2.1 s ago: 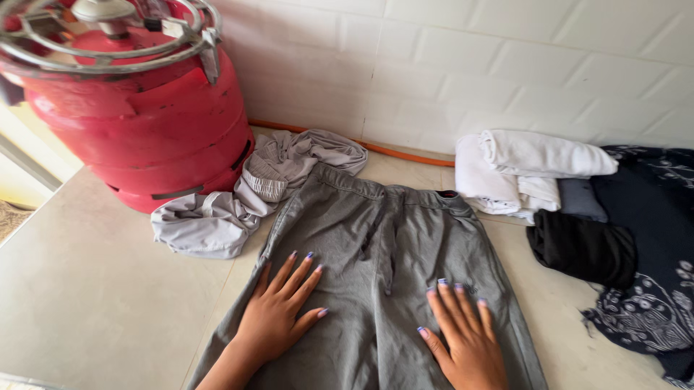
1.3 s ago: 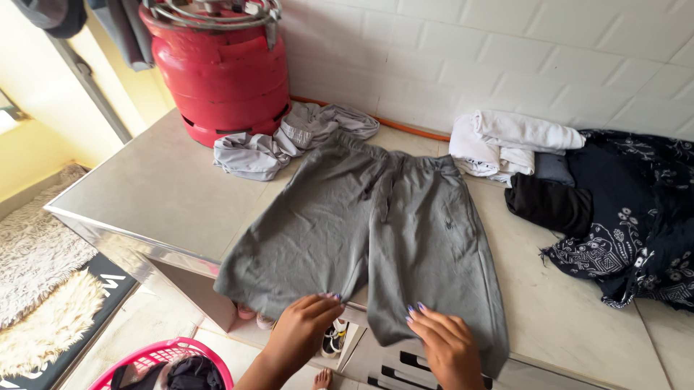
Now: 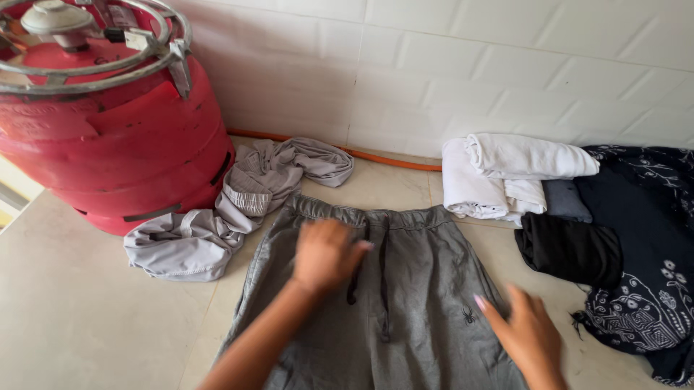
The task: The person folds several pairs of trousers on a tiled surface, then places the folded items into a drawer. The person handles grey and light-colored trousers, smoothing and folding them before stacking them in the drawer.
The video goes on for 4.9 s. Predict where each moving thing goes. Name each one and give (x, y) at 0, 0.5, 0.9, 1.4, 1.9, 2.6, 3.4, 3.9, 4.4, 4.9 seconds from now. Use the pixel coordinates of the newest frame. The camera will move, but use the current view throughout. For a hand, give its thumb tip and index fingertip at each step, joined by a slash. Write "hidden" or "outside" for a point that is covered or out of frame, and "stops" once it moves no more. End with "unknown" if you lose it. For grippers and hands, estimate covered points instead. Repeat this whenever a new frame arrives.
dark grey shorts: (369, 303) (344, 328) (318, 325) (309, 334) (430, 96) (426, 380) (399, 309) (398, 265) (398, 265) (404, 379)
left hand: (366, 249)/(348, 236) (432, 237)/(428, 232) (310, 188)/(317, 202) (310, 227)/(287, 225) (366, 21)/outside outside (386, 296)/(379, 287) (373, 223)/(363, 193) (399, 281)/(402, 253) outside
right hand: (483, 306)/(514, 292) (450, 388)/(462, 334) outside (350, 234)/(379, 234) (518, 39)/outside outside (409, 302)/(405, 282) (414, 189)/(420, 176) (432, 353)/(422, 313) outside

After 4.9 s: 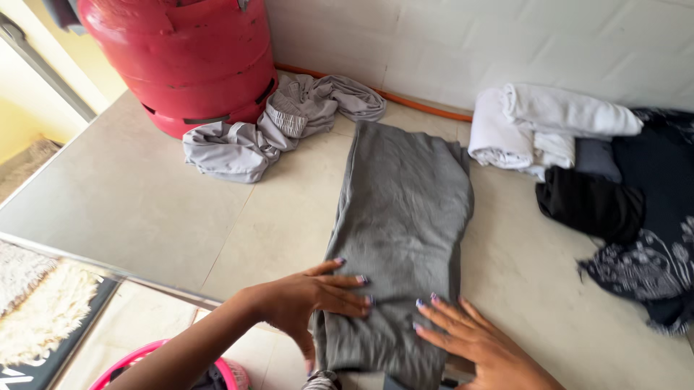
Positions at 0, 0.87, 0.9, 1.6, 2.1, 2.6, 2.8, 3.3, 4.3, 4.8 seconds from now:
dark grey shorts: (401, 247) (421, 252) (422, 254) (413, 220) (409, 189) (414, 179) (415, 178) (415, 154) (490, 184) (495, 194)
left hand: (307, 361)/(362, 311) (370, 274)/(351, 254) (371, 276)/(357, 249) (336, 290)/(363, 242) (351, 187)/(342, 194) (386, 250)/(409, 200) (367, 222)/(392, 182) (388, 135)/(374, 126) (464, 185)/(441, 184) (364, 156)/(351, 132)
right hand: (441, 387)/(416, 325) (436, 303)/(449, 279) (428, 307)/(440, 275) (455, 306)/(440, 262) (464, 204)/(472, 210) (421, 247)/(431, 196) (458, 234)/(462, 193) (447, 150)/(460, 136) (493, 213)/(503, 176) (418, 198)/(422, 178)

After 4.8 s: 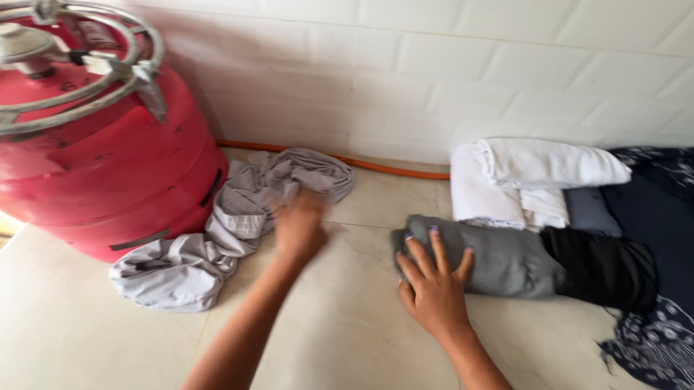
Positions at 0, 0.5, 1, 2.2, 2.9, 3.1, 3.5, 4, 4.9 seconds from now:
light grey trousers: (233, 225) (290, 260) (363, 332) outside (363, 332) (346, 329) (346, 326) (385, 326) (385, 299)
left hand: (335, 230)/(317, 205) (345, 306)/(348, 285) (382, 339)/(375, 308) outside (401, 299)/(413, 320) (358, 267)/(377, 296) (420, 295)/(419, 285) (490, 320)/(494, 317) (392, 287)/(376, 281)
right hand: (399, 279)/(400, 256) (337, 308)/(346, 269) outside/(425, 344) outside (359, 325)/(353, 309) (380, 298)/(375, 284) (362, 284)/(356, 271) (377, 284)/(375, 272) (490, 244)/(488, 241)

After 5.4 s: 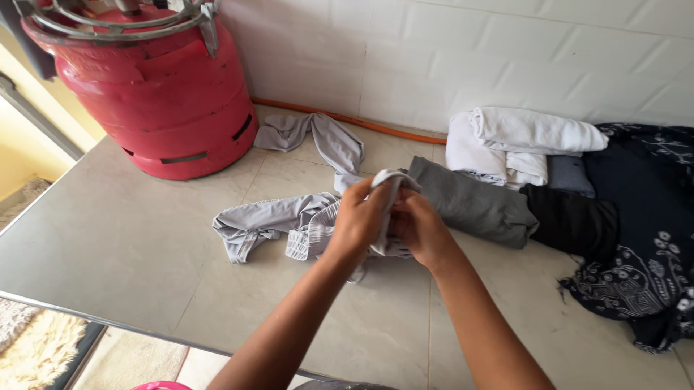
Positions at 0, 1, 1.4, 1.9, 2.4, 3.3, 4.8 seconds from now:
light grey trousers: (331, 217) (376, 217) (363, 212) (357, 212) (369, 222) (442, 212) (398, 218)
left hand: (385, 180)/(396, 188) (354, 183)/(330, 172) (328, 161)/(354, 163) (443, 229)/(427, 232) (338, 176)/(344, 181) (277, 174)/(276, 170) (342, 179)/(326, 152)
right hand: (402, 200)/(387, 199) (463, 178)/(451, 171) (404, 223)/(409, 212) (398, 206)/(394, 201) (438, 199)/(439, 195) (580, 186)/(611, 172) (423, 195)/(412, 189)

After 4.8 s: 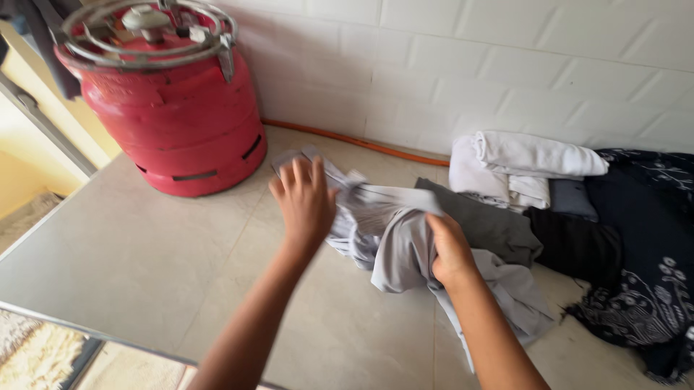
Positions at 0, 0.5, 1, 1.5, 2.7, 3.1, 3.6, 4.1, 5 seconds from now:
light grey trousers: (403, 236) (408, 237) (406, 241) (404, 217) (403, 247) (403, 248) (403, 240) (418, 254) (394, 255)
left hand: (350, 197)/(335, 171) (364, 196)/(367, 200) (386, 156)/(396, 164) (386, 222)/(381, 198) (357, 226)/(363, 213) (359, 200)/(365, 201) (369, 190)/(370, 197) (420, 216)/(413, 222) (371, 229)/(350, 210)
right hand: (427, 214)/(417, 207) (439, 230)/(435, 226) (448, 213)/(467, 195) (437, 182)/(429, 172) (474, 227)/(484, 228) (429, 211)/(426, 211) (390, 234)/(381, 238) (392, 242)/(389, 239) (438, 190)/(428, 196)

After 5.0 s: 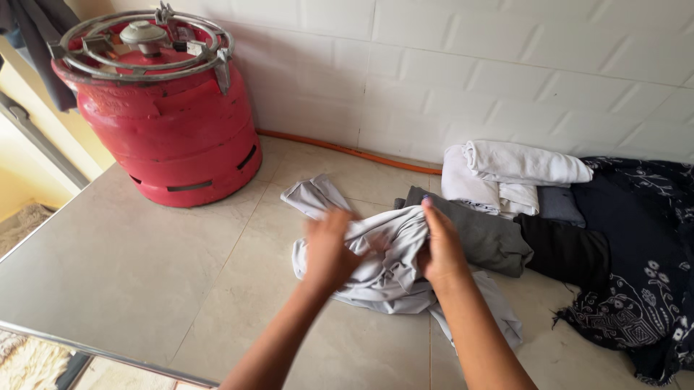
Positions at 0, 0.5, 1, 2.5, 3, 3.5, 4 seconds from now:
light grey trousers: (388, 263) (390, 271) (387, 266) (394, 270) (379, 265) (382, 280) (381, 272)
left hand: (365, 237)/(345, 219) (390, 230)/(385, 219) (459, 313)/(458, 305) (369, 199)/(383, 207) (321, 184)/(337, 192) (366, 220)/(363, 221) (339, 216)/(342, 210)
right hand: (431, 199)/(421, 205) (410, 247)/(412, 228) (400, 246)/(392, 239) (406, 222)/(419, 224) (416, 229)/(425, 230) (381, 231)/(394, 226) (406, 248)/(408, 232)

